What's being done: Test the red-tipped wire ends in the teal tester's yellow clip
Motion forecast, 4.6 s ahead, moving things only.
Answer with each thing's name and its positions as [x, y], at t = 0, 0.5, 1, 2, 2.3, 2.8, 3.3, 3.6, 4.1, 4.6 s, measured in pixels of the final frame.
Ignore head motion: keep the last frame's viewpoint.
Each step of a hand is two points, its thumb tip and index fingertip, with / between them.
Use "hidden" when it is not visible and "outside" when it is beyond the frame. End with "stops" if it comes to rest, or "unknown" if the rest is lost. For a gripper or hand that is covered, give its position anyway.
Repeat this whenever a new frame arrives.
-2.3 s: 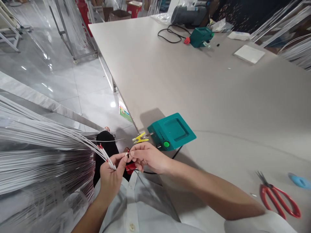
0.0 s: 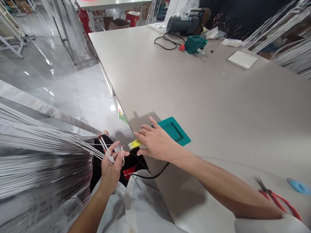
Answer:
bunch of white red-tipped wires: [110, 157] [104, 162] [107, 160] [107, 163] [108, 163] [102, 165] [104, 166] [103, 166] [101, 166] [105, 164]
left hand: [124, 151]/[120, 144] [122, 158]/[123, 163] [124, 158]/[124, 154] [121, 157]/[123, 151] [124, 158]/[125, 156] [120, 157]/[121, 159] [121, 159]/[123, 159] [121, 160]/[123, 161] [120, 162]/[122, 163] [123, 162]/[124, 162]
right hand: [137, 151]/[135, 137] [122, 158]/[119, 159] [125, 168]/[123, 166] [128, 154]/[122, 156] [125, 155]/[121, 155] [127, 155]/[124, 162] [125, 152]/[124, 161] [128, 153]/[123, 152] [121, 160]/[121, 162] [123, 157]/[122, 161]

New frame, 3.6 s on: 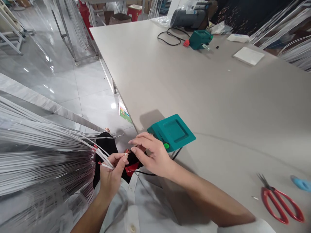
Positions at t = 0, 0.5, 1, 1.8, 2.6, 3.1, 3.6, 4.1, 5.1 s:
bunch of white red-tipped wires: [108, 163] [107, 162] [110, 161] [109, 160] [115, 158] [117, 153] [123, 152] [121, 152] [113, 159]
left hand: [126, 156]/[127, 157] [125, 159]/[127, 160] [127, 159]/[128, 159] [125, 154]/[126, 156] [129, 155]/[129, 154] [132, 148]/[128, 138] [136, 148]/[130, 138] [134, 150]/[129, 140] [131, 157]/[132, 157]
right hand: [134, 150]/[129, 149] [127, 157]/[127, 159] [128, 154]/[127, 158] [137, 157]/[135, 159] [140, 155]/[140, 156] [146, 139]/[142, 136] [145, 140]/[147, 139] [145, 144]/[141, 133] [131, 152]/[130, 157]

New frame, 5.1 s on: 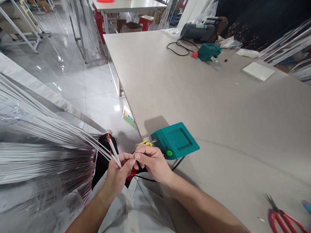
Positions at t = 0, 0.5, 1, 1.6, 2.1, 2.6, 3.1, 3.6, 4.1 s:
bunch of white red-tipped wires: [117, 159] [126, 159] [119, 156] [115, 159] [115, 160] [115, 161] [115, 159] [118, 165] [114, 162]
left hand: [134, 159]/[135, 160] [140, 160]/[140, 159] [124, 152]/[128, 150] [130, 156]/[131, 153] [130, 156]/[132, 159] [132, 161]/[134, 166] [131, 157]/[133, 159] [134, 160]/[137, 162] [130, 157]/[130, 159]
right hand: [136, 154]/[134, 159] [131, 157]/[128, 159] [135, 154]/[135, 161] [136, 153]/[132, 152] [140, 152]/[136, 156] [135, 161]/[133, 164] [132, 154]/[131, 157] [137, 156]/[133, 157] [137, 164]/[137, 166]

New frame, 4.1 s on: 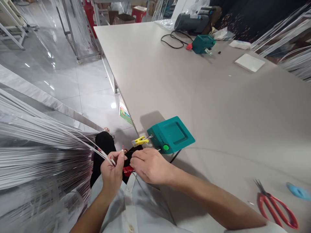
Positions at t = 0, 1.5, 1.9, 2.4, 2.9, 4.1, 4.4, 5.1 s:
bunch of white red-tipped wires: [110, 161] [116, 154] [121, 152] [122, 150] [121, 151] [114, 159] [117, 156] [121, 155]
left hand: [126, 154]/[127, 157] [130, 148]/[128, 138] [135, 147]/[131, 138] [136, 148]/[132, 138] [134, 149]/[130, 140] [128, 155]/[129, 155] [129, 153]/[128, 147] [124, 154]/[127, 149]
right hand: [134, 161]/[134, 163] [145, 142]/[143, 137] [145, 139]/[147, 139] [145, 138]/[148, 139] [144, 145]/[142, 134] [135, 151]/[131, 147] [130, 156]/[125, 152] [128, 157]/[127, 163]

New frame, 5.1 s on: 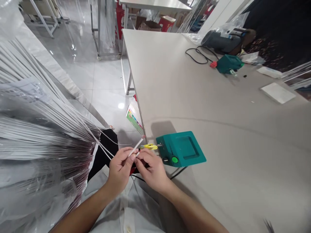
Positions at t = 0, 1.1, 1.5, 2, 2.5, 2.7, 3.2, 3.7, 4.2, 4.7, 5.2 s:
bunch of white red-tipped wires: [130, 154] [121, 161] [128, 165] [120, 154] [122, 161] [122, 160] [121, 157] [120, 158] [120, 157] [118, 158] [117, 159]
left hand: [134, 154]/[137, 151] [136, 157]/[137, 157] [138, 163]/[139, 166] [137, 158]/[136, 160] [138, 160]/[139, 161] [137, 158]/[138, 158] [137, 159]/[137, 158] [138, 160]/[137, 160] [136, 155]/[136, 156] [136, 158]/[136, 157] [134, 154]/[133, 154]
right hand: [137, 158]/[135, 163] [143, 156]/[139, 160] [144, 162]/[139, 164] [138, 154]/[138, 160] [142, 153]/[141, 159] [144, 151]/[141, 158] [142, 153]/[140, 160] [142, 154]/[140, 161] [144, 157]/[139, 157] [141, 152]/[138, 153] [142, 153]/[138, 152]

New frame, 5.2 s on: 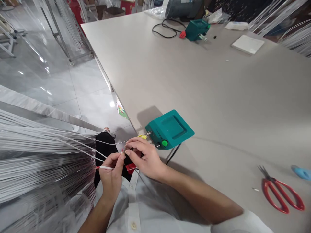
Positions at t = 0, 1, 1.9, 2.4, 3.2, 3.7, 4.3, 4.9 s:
bunch of white red-tipped wires: [106, 166] [110, 165] [111, 159] [116, 153] [123, 153] [119, 156] [105, 163] [109, 157]
yellow clip: [142, 137] [142, 137] [137, 140] [137, 140] [137, 140] [138, 140] [135, 138] [131, 144]
left hand: [123, 155]/[123, 154] [128, 160]/[129, 159] [124, 152]/[120, 141] [129, 146]/[126, 136] [133, 148]/[130, 138] [130, 150]/[125, 139] [124, 156]/[126, 159] [122, 152]/[122, 149]
right hand: [129, 151]/[125, 151] [130, 156]/[131, 159] [143, 142]/[138, 134] [144, 140]/[144, 137] [144, 141]/[144, 135] [143, 143]/[138, 130] [125, 157]/[122, 155] [134, 146]/[129, 140]

